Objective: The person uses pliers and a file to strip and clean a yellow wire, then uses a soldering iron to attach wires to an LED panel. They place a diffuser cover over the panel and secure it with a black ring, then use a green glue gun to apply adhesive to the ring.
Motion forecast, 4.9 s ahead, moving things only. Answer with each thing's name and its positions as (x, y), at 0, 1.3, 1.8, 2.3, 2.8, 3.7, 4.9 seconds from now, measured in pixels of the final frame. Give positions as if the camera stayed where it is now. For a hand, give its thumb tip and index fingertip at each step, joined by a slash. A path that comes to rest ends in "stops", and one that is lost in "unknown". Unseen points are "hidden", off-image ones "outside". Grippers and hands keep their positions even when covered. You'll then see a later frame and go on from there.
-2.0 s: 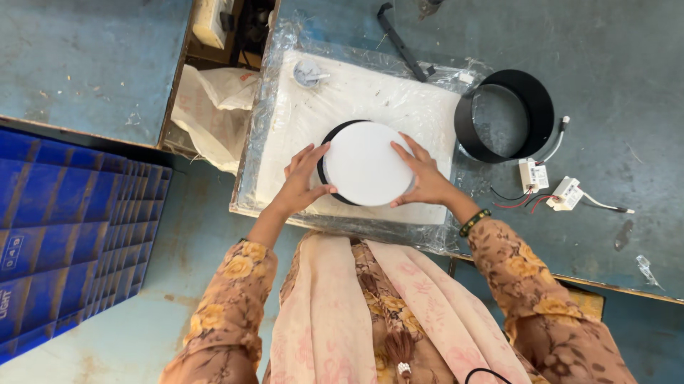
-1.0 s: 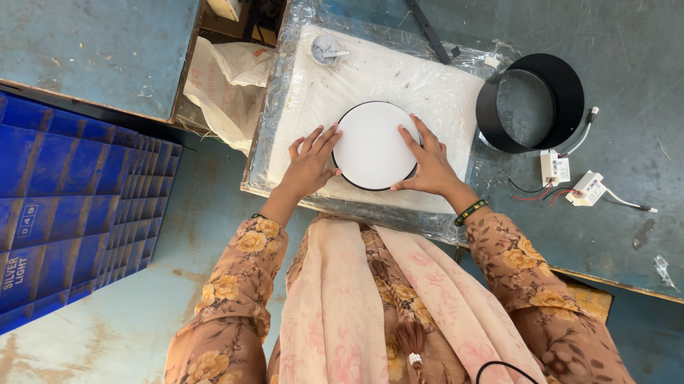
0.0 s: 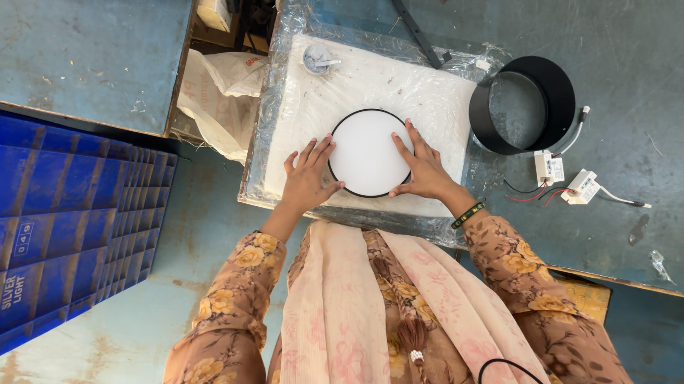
black finned round LED housing: (370, 153) (377, 157) (388, 173) (402, 169) (400, 173) (396, 174) (402, 163)
left hand: (343, 186)/(332, 144) (350, 169)/(338, 133) (342, 180)/(353, 161) (401, 198)/(398, 163) (403, 193)/(406, 176) (398, 193)/(401, 177) (399, 184)/(405, 168)
right hand: (390, 202)/(392, 136) (400, 161)/(420, 128) (427, 176)/(425, 162) (428, 177)/(424, 158) (427, 186)/(425, 165) (424, 187)/(422, 166) (424, 112)/(421, 104)

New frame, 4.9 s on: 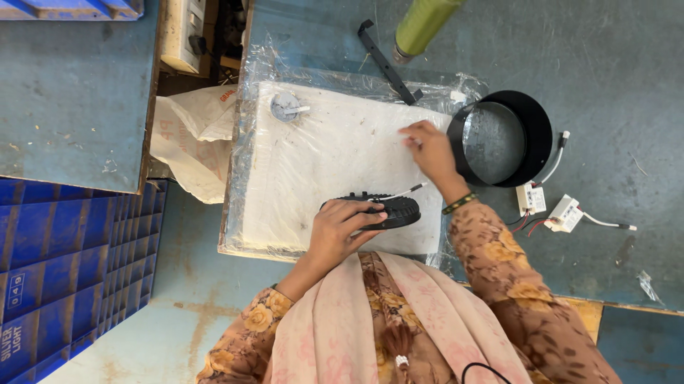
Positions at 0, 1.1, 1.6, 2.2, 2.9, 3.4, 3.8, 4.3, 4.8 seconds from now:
black finned round LED housing: (379, 211) (375, 211) (373, 210) (378, 206) (380, 201) (377, 187) (373, 185) stops
green electric screwdriver: (423, 26) (423, 26) (423, 26) (423, 26) (423, 26) outside (471, 151) (480, 215) (472, 235)
left hand: (378, 231)/(382, 217) (384, 229)/(384, 213) (388, 226)/(382, 211) (386, 221)/(382, 209) (377, 212)/(372, 203) (374, 199)/(368, 191) (372, 195)/(364, 185) (373, 199)/(366, 190) (375, 199)/(367, 191)
right hand: (404, 143)/(401, 135) (399, 225)/(398, 218) (396, 224)/(397, 216) (390, 217)/(393, 209) (404, 172)/(407, 153) outside (456, 183)/(476, 97) (520, 263)/(456, 171) (491, 249)/(460, 175)

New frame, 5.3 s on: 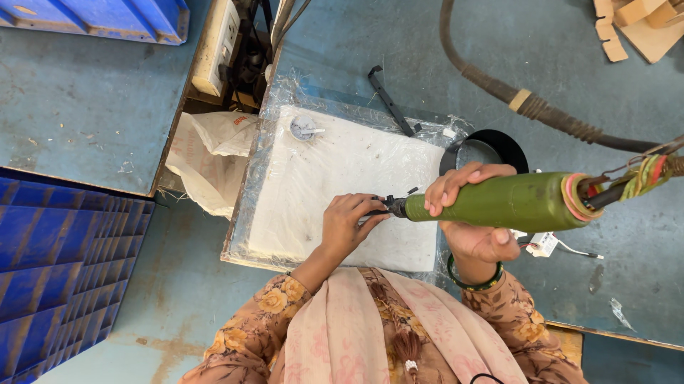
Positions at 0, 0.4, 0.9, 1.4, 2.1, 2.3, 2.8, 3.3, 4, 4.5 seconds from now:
white round diffuser cover: hidden hidden hidden hidden (352, 201) (356, 212) (369, 220) hidden hidden hidden
black finned round LED housing: (381, 205) (375, 210) (386, 208) (370, 205) (352, 200) (356, 211) (373, 205) (363, 213) (361, 222) (364, 220)
green electric screwdriver: (504, 202) (496, 199) (493, 198) (498, 145) (510, 29) stops
left hand: (386, 216)/(380, 208) (390, 219)/(376, 203) (394, 214)/(385, 202) (370, 175)/(375, 160) (335, 199)/(324, 193) (331, 209)/(323, 198) (344, 212)/(336, 190) (364, 226)/(368, 203) (366, 243)/(368, 230) (365, 239)/(368, 228)
right hand: (503, 232)/(477, 180) (502, 244)/(461, 183) (445, 196)/(469, 170) (387, 100)/(378, 65) (393, 207)/(387, 193) (381, 219)/(377, 210) (380, 225)/(396, 212) (366, 224)/(376, 210) (374, 231)/(377, 217) (388, 179)/(388, 171)

